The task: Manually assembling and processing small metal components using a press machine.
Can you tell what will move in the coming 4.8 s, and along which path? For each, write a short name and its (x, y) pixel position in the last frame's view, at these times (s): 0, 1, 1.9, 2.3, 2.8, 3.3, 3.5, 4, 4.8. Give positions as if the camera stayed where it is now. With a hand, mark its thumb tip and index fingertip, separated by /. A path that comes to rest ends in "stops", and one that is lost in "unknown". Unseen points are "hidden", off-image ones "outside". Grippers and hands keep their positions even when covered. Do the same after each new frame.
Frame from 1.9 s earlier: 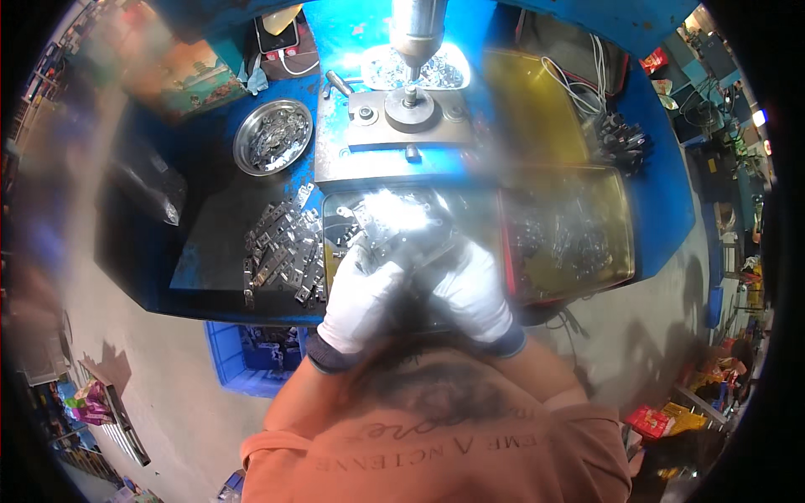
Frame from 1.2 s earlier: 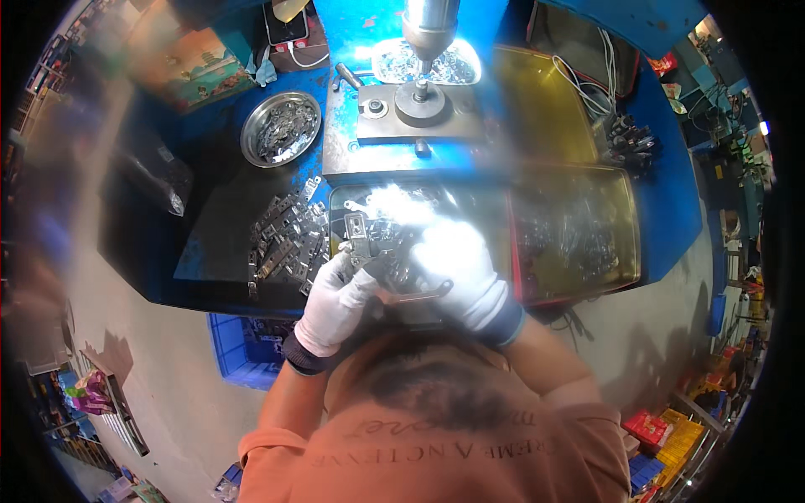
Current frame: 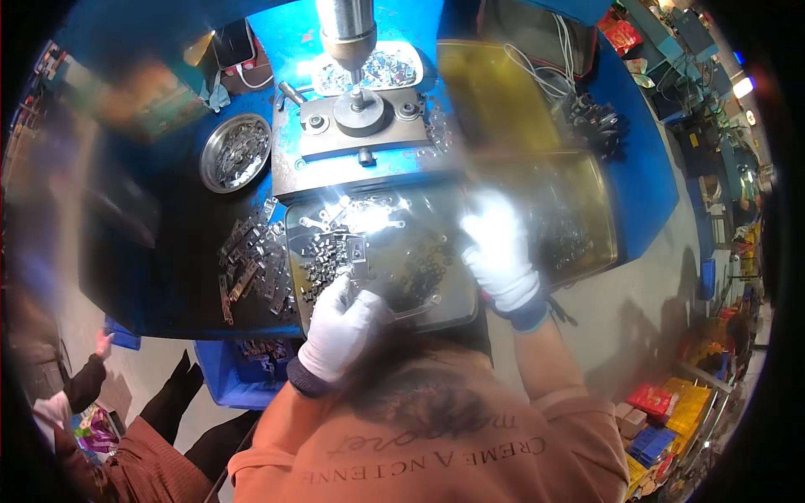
metal hinge assembly: (358, 258) (370, 258) (343, 248) (340, 245) (341, 245) (342, 246) (345, 248) (349, 248) (350, 120)
long metal link arm: (410, 309) (410, 309) (410, 309) (410, 309) (410, 309) (403, 274) (411, 268) (397, 271) (367, 119)
left hand: (376, 284)/(381, 277) (389, 277)/(392, 258) (373, 265)/(379, 249) (365, 272)/(374, 258) (367, 254)/(368, 249) (375, 256)/(375, 242) (375, 260)/(374, 242) (382, 261)/(380, 242) (346, 105)/(353, 99)
right hand: (469, 242)/(468, 226) (416, 270)/(412, 254) (401, 306)/(398, 297) (513, 228)/(512, 214) (509, 223)/(503, 207) (404, 283)/(393, 252) (390, 291)/(386, 252) (408, 269)/(414, 222) (398, 107)/(388, 107)

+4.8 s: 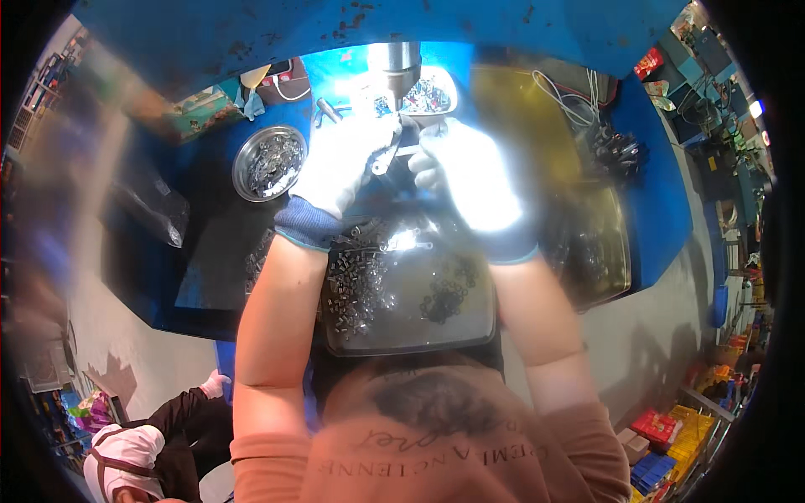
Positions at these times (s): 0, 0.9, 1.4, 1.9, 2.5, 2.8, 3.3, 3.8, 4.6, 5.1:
metal hinge assembly: (390, 141) (387, 118) (392, 116) (382, 137) (383, 230) (384, 268) (377, 258) (386, 254) (392, 240) (333, 247)
long metal link arm: (413, 148) (409, 124) (414, 122) hidden hidden hidden hidden hidden hidden hidden
left hand: (387, 126)/(393, 120) (367, 115)/(380, 113) (375, 115)/(384, 117) (388, 186)/(387, 163) (384, 271)/(383, 250) (404, 279)/(398, 251) (403, 270)/(398, 245) (410, 267)/(409, 241) (418, 252)/(411, 236) (376, 263)/(379, 248)
right hand: (438, 134)/(428, 132) (451, 111)/(437, 105) (452, 113)/(438, 102) (429, 162)/(413, 138) (436, 292)/(429, 281) (427, 286)/(426, 283) (416, 264)/(407, 262) (430, 266)/(411, 260) (438, 249)/(428, 238) (509, 217)/(503, 194)

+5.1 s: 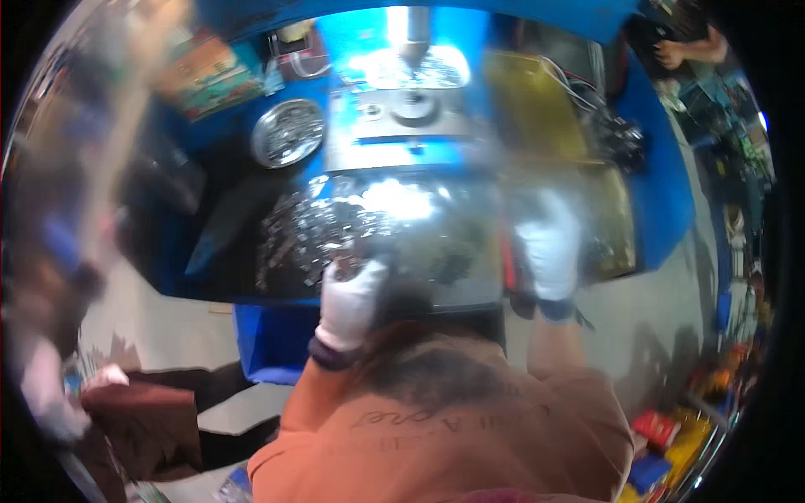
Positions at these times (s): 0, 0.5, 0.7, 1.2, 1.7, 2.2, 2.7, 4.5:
metal hinge assembly: (342, 241) (369, 230) (364, 231) (377, 232) (385, 202) (386, 198) (383, 150) (412, 100)
left hand: (387, 262)/(391, 246) (405, 261)/(409, 248) (404, 258)/(408, 245) (412, 268)/(421, 252) (418, 217)/(425, 203) (424, 211)/(431, 197) (409, 166)/(416, 151) (407, 98)/(403, 90)
right hand: (529, 221)/(524, 197) (482, 231)/(482, 217) (471, 240)/(471, 224) (449, 264)/(452, 251) (488, 176)/(491, 168) (467, 225)/(464, 205) (454, 166)/(449, 162) (444, 97)/(437, 112)

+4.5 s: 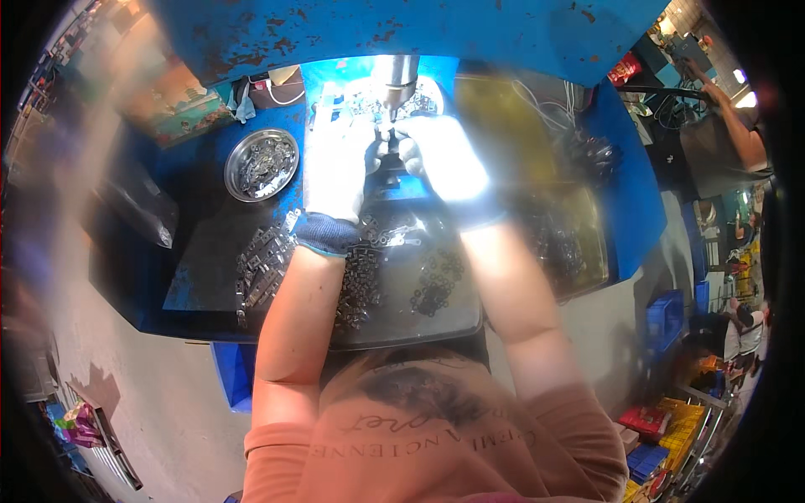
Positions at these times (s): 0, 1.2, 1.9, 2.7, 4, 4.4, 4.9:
metal hinge assembly: (375, 126) (334, 258) (336, 249) (332, 248) (389, 284) (383, 264) (384, 264)
left hand: (370, 124)/(365, 115) (370, 275)/(370, 257) (375, 280)/(382, 264) (376, 268)/(384, 254) (380, 270)/(394, 295) (372, 267)/(393, 281) (373, 269)/(389, 277)
right hand: (408, 122)/(401, 137) (408, 272)/(402, 258) (420, 273)/(403, 263) (440, 250)/(439, 232) (562, 232)/(562, 230) (482, 263)/(469, 249) (436, 282)/(440, 259)

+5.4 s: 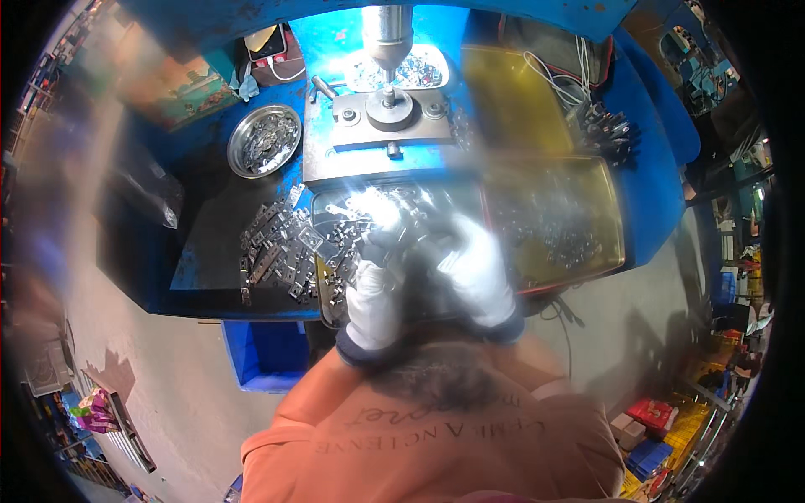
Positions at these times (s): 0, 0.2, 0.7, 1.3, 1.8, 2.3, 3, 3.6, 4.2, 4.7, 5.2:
metal hinge assembly: (390, 236) (376, 208) (364, 117) (373, 118) (366, 122) (319, 144) (267, 218) (256, 219) stops
metal hinge bracket: hidden hidden hidden hidden hidden hidden hidden (312, 232) (344, 235) (373, 235) (395, 286)
left hand: (381, 249)/(398, 241) (375, 220)/(376, 180) (372, 126)/(363, 101) (329, 126)/(365, 117) (340, 123)/(351, 121) (338, 162)/(342, 146) (273, 231)/(265, 216) (321, 250)/(315, 230) (360, 255)/(354, 225) (379, 256)/(373, 224) (399, 310)/(401, 297)
right hand: (431, 244)/(430, 230) (422, 215)/(416, 219) (392, 143)/(390, 129) (392, 131)/(382, 114) (394, 132)/(386, 119) (394, 160)/(387, 145) (427, 259)/(429, 250) (393, 240)/(387, 226) (395, 243)/(386, 231) (395, 258)/(388, 237) (461, 269)/(463, 261)

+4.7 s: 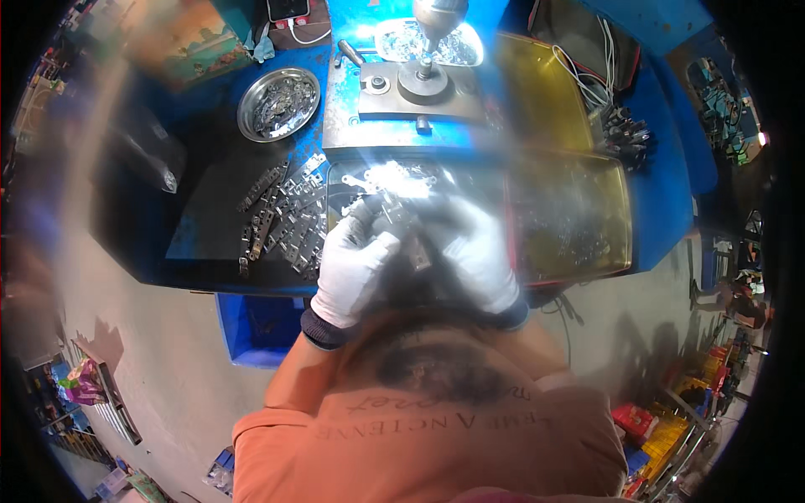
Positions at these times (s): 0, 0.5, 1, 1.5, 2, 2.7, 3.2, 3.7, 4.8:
metal hinge bracket: (392, 211) (412, 268) (404, 230) (407, 239) (398, 241) (360, 214) (382, 204) (425, 85) (422, 67)
left hand: (399, 234)/(393, 200) (414, 293)/(418, 279) (420, 241)/(417, 228) (427, 257)/(425, 238) (411, 263)/(414, 244) (377, 224)/(376, 207) (404, 221)/(403, 206) (423, 105)/(426, 103) (415, 82)/(417, 76)
right hand: (416, 238)/(410, 214) (483, 254)/(484, 246) (454, 230)/(458, 213) (429, 248)/(431, 233) (421, 256)/(419, 237) (413, 203)/(417, 203) (428, 210)/(428, 210) (461, 100)/(453, 100) (463, 59)/(449, 66)

